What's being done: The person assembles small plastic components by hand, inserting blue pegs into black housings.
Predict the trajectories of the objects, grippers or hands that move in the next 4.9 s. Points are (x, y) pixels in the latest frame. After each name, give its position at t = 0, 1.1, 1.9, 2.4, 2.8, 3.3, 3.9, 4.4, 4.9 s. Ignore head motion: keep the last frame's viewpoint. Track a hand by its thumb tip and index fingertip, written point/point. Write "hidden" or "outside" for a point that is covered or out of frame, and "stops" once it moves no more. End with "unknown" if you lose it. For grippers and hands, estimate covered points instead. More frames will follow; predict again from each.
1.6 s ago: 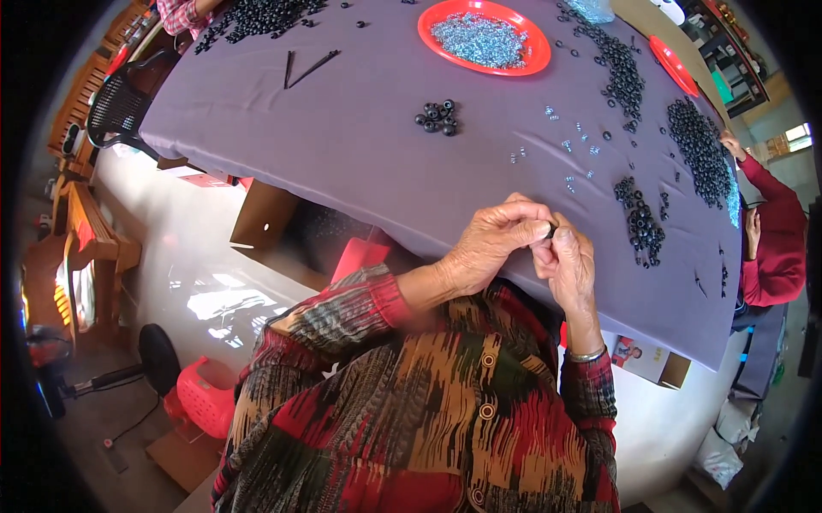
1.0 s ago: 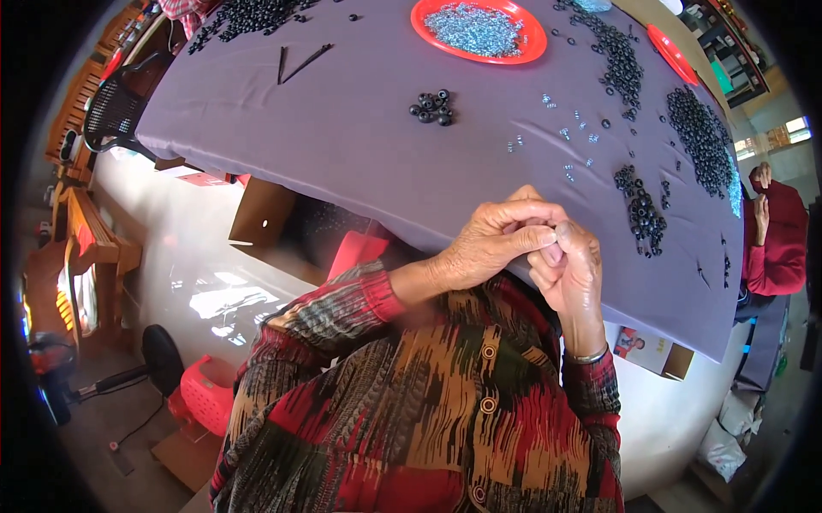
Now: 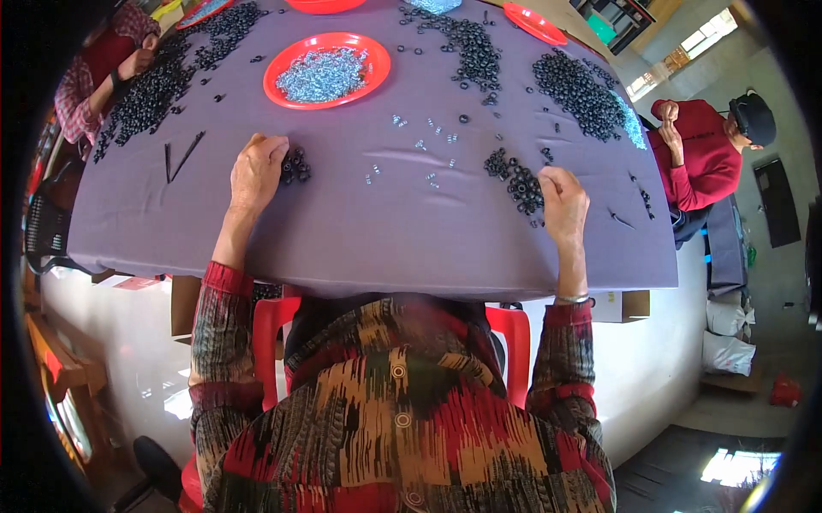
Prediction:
black round plastic housing: hidden (420, 231) (368, 219) (362, 205) (377, 203) (375, 210) (366, 227) (382, 245) (385, 229)
left hand: (281, 144)/(282, 139) (400, 230)/(412, 223) (358, 219)/(367, 214) (351, 206)/(362, 195) (366, 205)/(373, 193) (365, 209)/(369, 200) (357, 220)/(367, 216) (375, 242)/(384, 236) (376, 227)/(387, 221)
right hand: (544, 174)/(545, 172) (421, 240)/(419, 219) (396, 169)/(392, 162) (398, 168)/(395, 168) (390, 189)/(386, 184) (385, 205)/(381, 199) (379, 228)/(373, 211) (389, 254)/(380, 236) (471, 201)/(471, 200)

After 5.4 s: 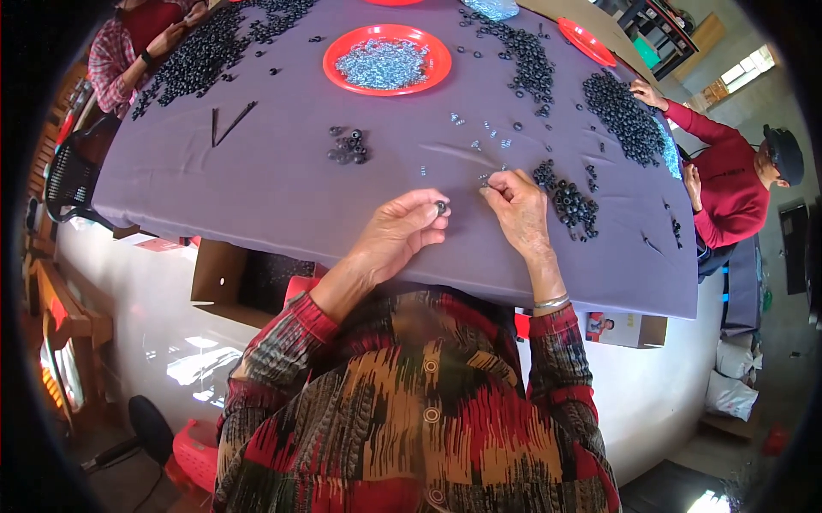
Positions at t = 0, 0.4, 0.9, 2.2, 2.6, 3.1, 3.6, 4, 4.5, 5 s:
black round plastic housing: (441, 206) (432, 209) (434, 207) (454, 221) stops
left hand: (434, 205)/(444, 201) (427, 208)/(437, 204) (428, 206)/(438, 203) (446, 221)/(457, 211) (444, 222)/(457, 213) (443, 218)/(458, 210) (445, 218)/(458, 211) (445, 217)/(456, 210) (445, 221)/(455, 213) (447, 226)/(457, 217)
right hand: (491, 189)/(495, 184) (535, 199)/(535, 197) (552, 189)/(553, 187) (478, 217)/(466, 208) (473, 221)/(457, 212) (462, 235)/(455, 227) (466, 233)/(455, 224) (470, 221)/(455, 212) (467, 219)/(460, 212) (485, 208)/(475, 199)

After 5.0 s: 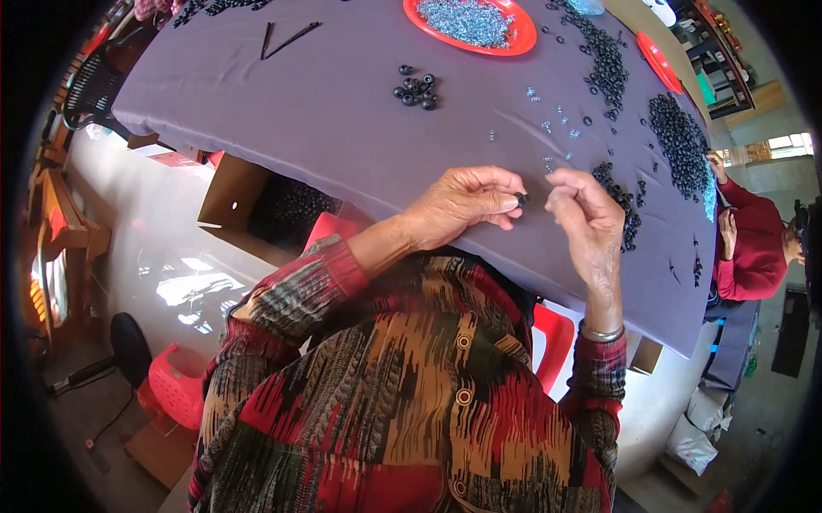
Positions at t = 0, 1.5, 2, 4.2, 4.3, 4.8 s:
left hand: (510, 199)/(521, 193) (414, 69)/(422, 58) (498, 188)/(508, 179) (469, 153)/(479, 151) (472, 155)/(482, 153) (476, 165)/(485, 161)
right hand: (553, 192)/(545, 181) (631, 204)/(633, 202) (614, 187)/(618, 185) (506, 150)/(505, 144) (505, 158)/(505, 151) (499, 170)/(499, 163)

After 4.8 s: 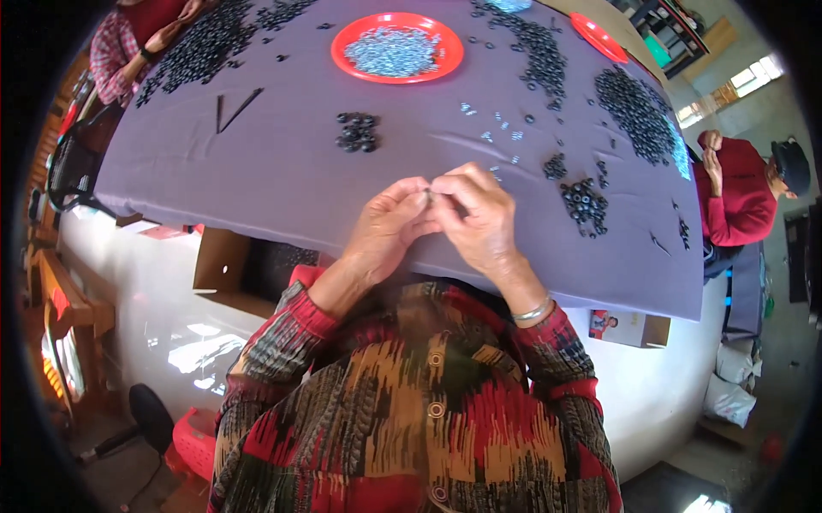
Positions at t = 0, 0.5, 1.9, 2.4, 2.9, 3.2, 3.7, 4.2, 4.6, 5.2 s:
black round plastic housing: (428, 194) hidden (450, 218) (453, 217) (461, 207) (461, 209) (462, 212) (463, 209) (463, 217) (431, 165)
left hand: (422, 193)/(430, 187) (419, 196)/(427, 194) (440, 214)/(449, 212) (444, 212)/(452, 209) (452, 204)/(462, 200) (451, 206)/(464, 200) (451, 208)/(465, 202) (452, 209)/(465, 201) (456, 218)/(465, 208) (424, 169)/(425, 157)
right hand: (444, 192)/(440, 186) (436, 212)/(433, 196) (573, 178)/(573, 173) (562, 140)/(562, 142) (476, 208)/(478, 199) (469, 213)/(474, 204) (472, 214)/(475, 204) (482, 218)/(485, 197) (480, 204)/(459, 218) (473, 204)/(462, 223)

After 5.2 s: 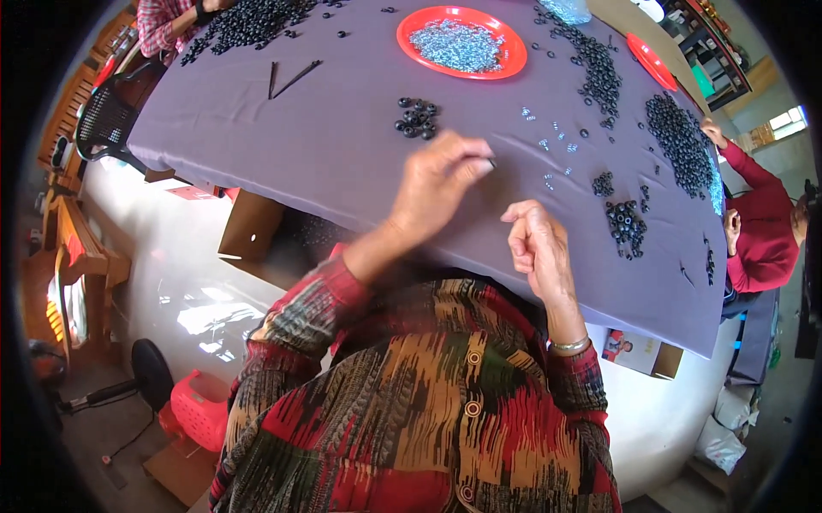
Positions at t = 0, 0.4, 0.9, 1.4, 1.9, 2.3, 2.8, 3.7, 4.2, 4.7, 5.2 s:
black round plastic housing: (492, 163) (477, 150) (460, 135) (444, 123) stops
black round plastic housing: hidden hidden hidden hidden (589, 211) (529, 216) (505, 210) (514, 197) (510, 199) (506, 201) (504, 201)
left hand: (483, 166)/(486, 154) (442, 126)/(451, 120) (491, 194)/(498, 177) (500, 205)/(498, 205) (514, 210)/(511, 219) (515, 215)/(528, 210) (496, 209)/(508, 204) (505, 195)/(516, 192) (499, 197)/(509, 195) stops
right hand: (526, 208)/(512, 225) (556, 221)/(555, 225) (650, 224)/(648, 222) (623, 221)/(627, 214) (593, 217)/(599, 208) (532, 226)/(540, 210) (536, 228)/(542, 218) (535, 197)/(539, 196) (513, 207)/(514, 198) (606, 141)/(604, 135) (605, 157)/(605, 153)

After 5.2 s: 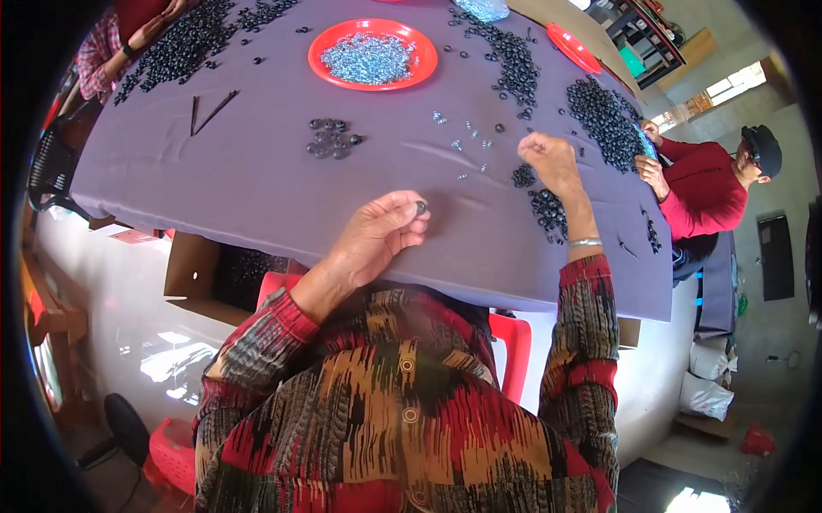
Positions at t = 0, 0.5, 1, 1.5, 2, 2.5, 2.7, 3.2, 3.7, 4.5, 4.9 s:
black round plastic housing: (420, 208) (422, 205) (423, 207) (434, 202) (432, 203) (433, 204) (436, 207) (443, 216) stops
small black plastic plunger: hidden hidden (519, 162) (480, 175) (475, 185) (497, 186) (477, 199) (452, 214) (451, 217) (453, 215) hidden
left hand: (413, 205)/(422, 203) (414, 204)/(422, 203) (414, 205)/(423, 203) (427, 198)/(436, 200) (425, 200)/(435, 200) (425, 201)/(436, 200) (428, 204)/(439, 201) (434, 213)/(446, 209) (436, 216)/(445, 209) (435, 218)/(446, 210) (438, 223)/(447, 212)
right hand: (526, 148)/(525, 144) (523, 169)/(523, 167) (520, 170)/(524, 167) (480, 179)/(474, 169) (479, 187)/(475, 178) (498, 193)/(497, 183) (480, 204)/(479, 193) (458, 215)/(455, 205) (459, 219)/(458, 210) (456, 228)/(459, 211) (461, 207)/(436, 224)

